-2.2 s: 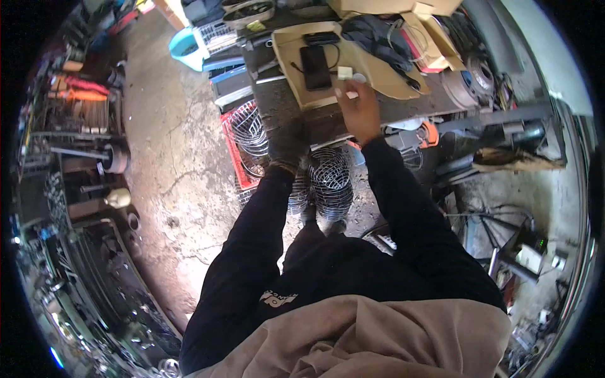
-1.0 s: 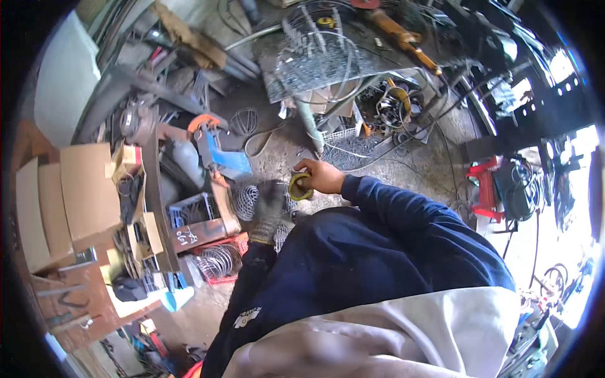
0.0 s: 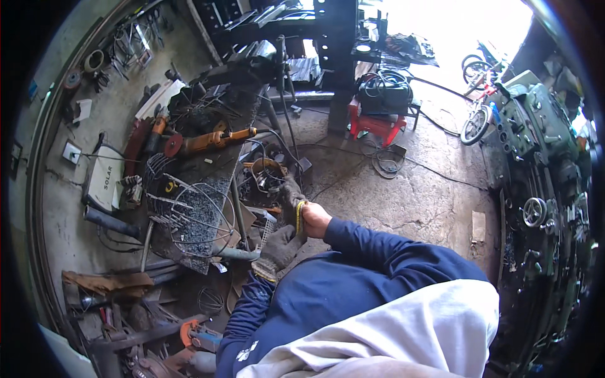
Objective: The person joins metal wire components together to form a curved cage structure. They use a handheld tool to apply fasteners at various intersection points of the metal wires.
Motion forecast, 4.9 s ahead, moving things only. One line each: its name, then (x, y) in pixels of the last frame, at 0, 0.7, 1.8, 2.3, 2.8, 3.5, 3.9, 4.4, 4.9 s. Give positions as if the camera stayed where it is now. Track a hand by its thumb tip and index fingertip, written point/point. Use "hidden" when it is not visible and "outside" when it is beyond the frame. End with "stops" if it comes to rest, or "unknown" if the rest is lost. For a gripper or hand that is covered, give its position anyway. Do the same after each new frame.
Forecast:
white chalk piece: (208, 161) (208, 161) (208, 161) (208, 161) (208, 161) hidden hidden (248, 133) (247, 131)
left hand: (303, 234)/(297, 239) (333, 223)/(330, 223) (344, 191)/(341, 192) (359, 188)/(347, 183) (275, 205)/(269, 202) (220, 211)/(215, 207) (225, 175)/(219, 174) (221, 166)/(211, 171) (218, 162)/(213, 167)
right hand: (289, 200)/(281, 199) (299, 177)/(291, 192) (311, 208)/(302, 200) (324, 211)/(315, 207) (253, 180)/(254, 180) (205, 168)/(205, 164) (195, 163)/(196, 155) (249, 132)/(243, 137) (250, 132)/(245, 138)

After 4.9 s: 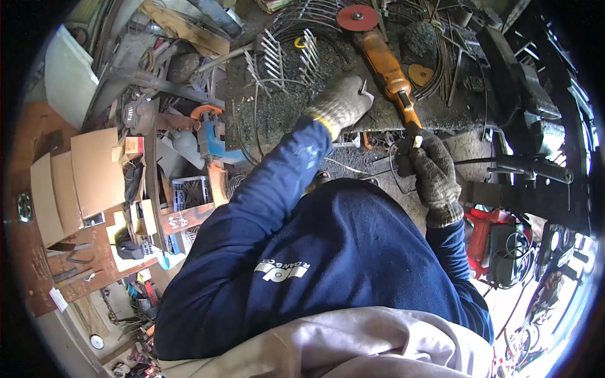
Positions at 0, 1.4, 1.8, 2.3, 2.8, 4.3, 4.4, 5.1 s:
white chalk piece: (418, 142) (326, 124) (268, 90) (253, 90) (252, 90) (312, 99) (311, 100) (259, 99)
small flat metal gauge: (364, 87) (267, 85) (271, 84) hidden hidden (258, 96) (259, 96) (266, 92)
left hand: (366, 96)/(359, 89) (257, 81)/(261, 90) (262, 82)/(261, 85) (263, 83)/(265, 84) (260, 82)/(263, 83) (247, 91)/(252, 98) (248, 92)/(253, 97) (255, 91)/(261, 96)
right hand: (416, 149)/(408, 136) (331, 127)/(334, 118) (281, 91)/(282, 78) (263, 90)/(264, 79) (261, 90)/(264, 80) (320, 103)/(322, 92) (319, 104)/(322, 93) (270, 100)/(273, 89)

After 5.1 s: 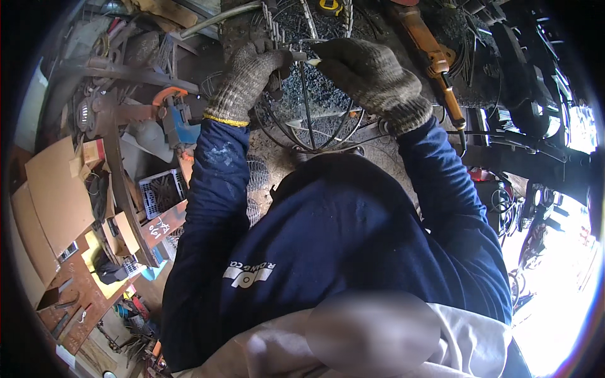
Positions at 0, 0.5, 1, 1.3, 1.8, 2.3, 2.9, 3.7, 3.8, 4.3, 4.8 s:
white chalk piece: (314, 62) (299, 62) (342, 62) (332, 71) (310, 74) (322, 77) (336, 80) (315, 88) (314, 89) (303, 87) (345, 85)
small flat metal gauge: (299, 56) (299, 63) (299, 71) (299, 68) (300, 67) (299, 67) (300, 81) (300, 80) (300, 80) (296, 81) (301, 97)
left hand: (286, 53)/(289, 60) (288, 54)/(287, 58) (280, 64)/(283, 65) (284, 63)/(285, 67) (283, 66)/(283, 70) (285, 65)/(283, 71) (282, 80)/(281, 81) (283, 80)/(287, 76) (283, 80)/(287, 76) (285, 78)/(288, 76) (287, 95)/(289, 94)
right hand: (324, 65)/(320, 52) (309, 64)/(303, 50) (350, 66)/(347, 51) (342, 76)/(337, 58) (321, 77)/(317, 65) (326, 72)/(320, 58) (348, 84)/(341, 68) (326, 92)/(320, 76) (325, 93)/(318, 76) (313, 93)/(307, 77) (356, 91)/(350, 76)

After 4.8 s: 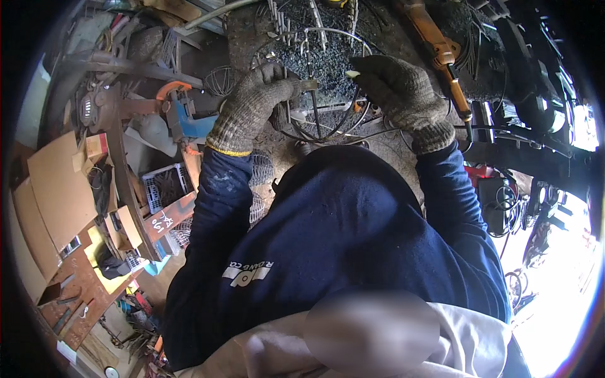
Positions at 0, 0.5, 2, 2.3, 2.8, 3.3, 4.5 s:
white chalk piece: (353, 74) (338, 85) (335, 99) (327, 101) (319, 102) hidden (317, 116)
small flat metal gauge: (308, 85) (308, 81) (310, 94) (310, 94) (308, 94) (310, 93) (307, 108)
left hand: (294, 82)/(296, 82) (292, 77)/(293, 83) (293, 92)/(293, 96) (295, 93)/(297, 93) (295, 88)/(294, 96) (296, 92)/(295, 97) (299, 109)/(297, 108)
right hand: (363, 79)/(358, 65) (349, 90)/(340, 71) (348, 104)/(338, 85) (340, 105)/(330, 87) (331, 107)/(321, 90) (346, 103)/(334, 85) (329, 123)/(319, 103)

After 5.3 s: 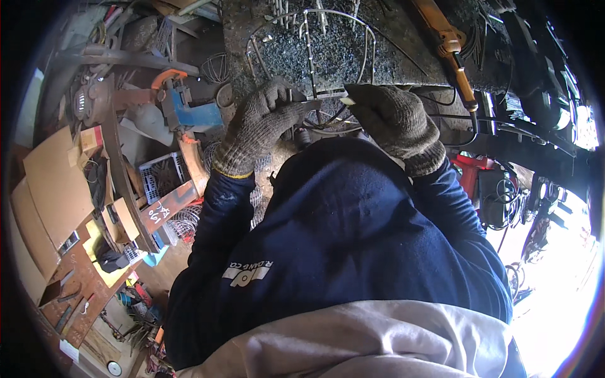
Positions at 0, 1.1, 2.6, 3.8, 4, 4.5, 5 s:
white chalk piece: (347, 101) (317, 113) (353, 128) (369, 119) (372, 117) (397, 96) (393, 39)
small flat metal gauge: (313, 105) (310, 104) (316, 111) (312, 106) (305, 108) (235, 62) (240, 19)
left hand: (301, 110)/(297, 105) (304, 107)/(300, 101) (302, 116)/(299, 108) (302, 113)/(300, 101) (293, 113)/(291, 104) (228, 71)/(228, 66) (238, 24)/(236, 26)
right hand: (359, 108)/(353, 89) (336, 122)/(320, 100) (356, 140)/(360, 120) (334, 128)/(331, 104) (377, 128)/(380, 109) (398, 104)/(400, 92) (397, 46)/(400, 37)

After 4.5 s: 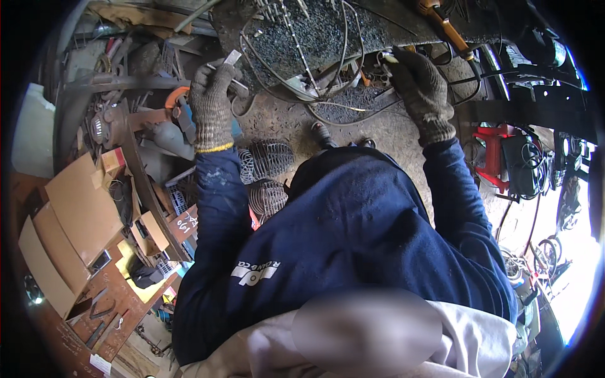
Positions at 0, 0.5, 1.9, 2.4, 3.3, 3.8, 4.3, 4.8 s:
white chalk piece: (390, 59) (374, 9) (373, 6) stops
small flat metal gauge: (232, 59) (229, 23) hidden hidden hidden hidden hidden hidden
left hand: (227, 68)/(226, 65) (229, 27)/(228, 31) (264, 43)/(279, 23) (265, 54)/(285, 35) (280, 76)/(296, 58) (287, 89)/(302, 72) (294, 97)/(308, 82) (306, 100)/(315, 86)
right hand: (393, 65)/(394, 55) (379, 14)/(381, 6) (373, 11)/(379, 3) stops

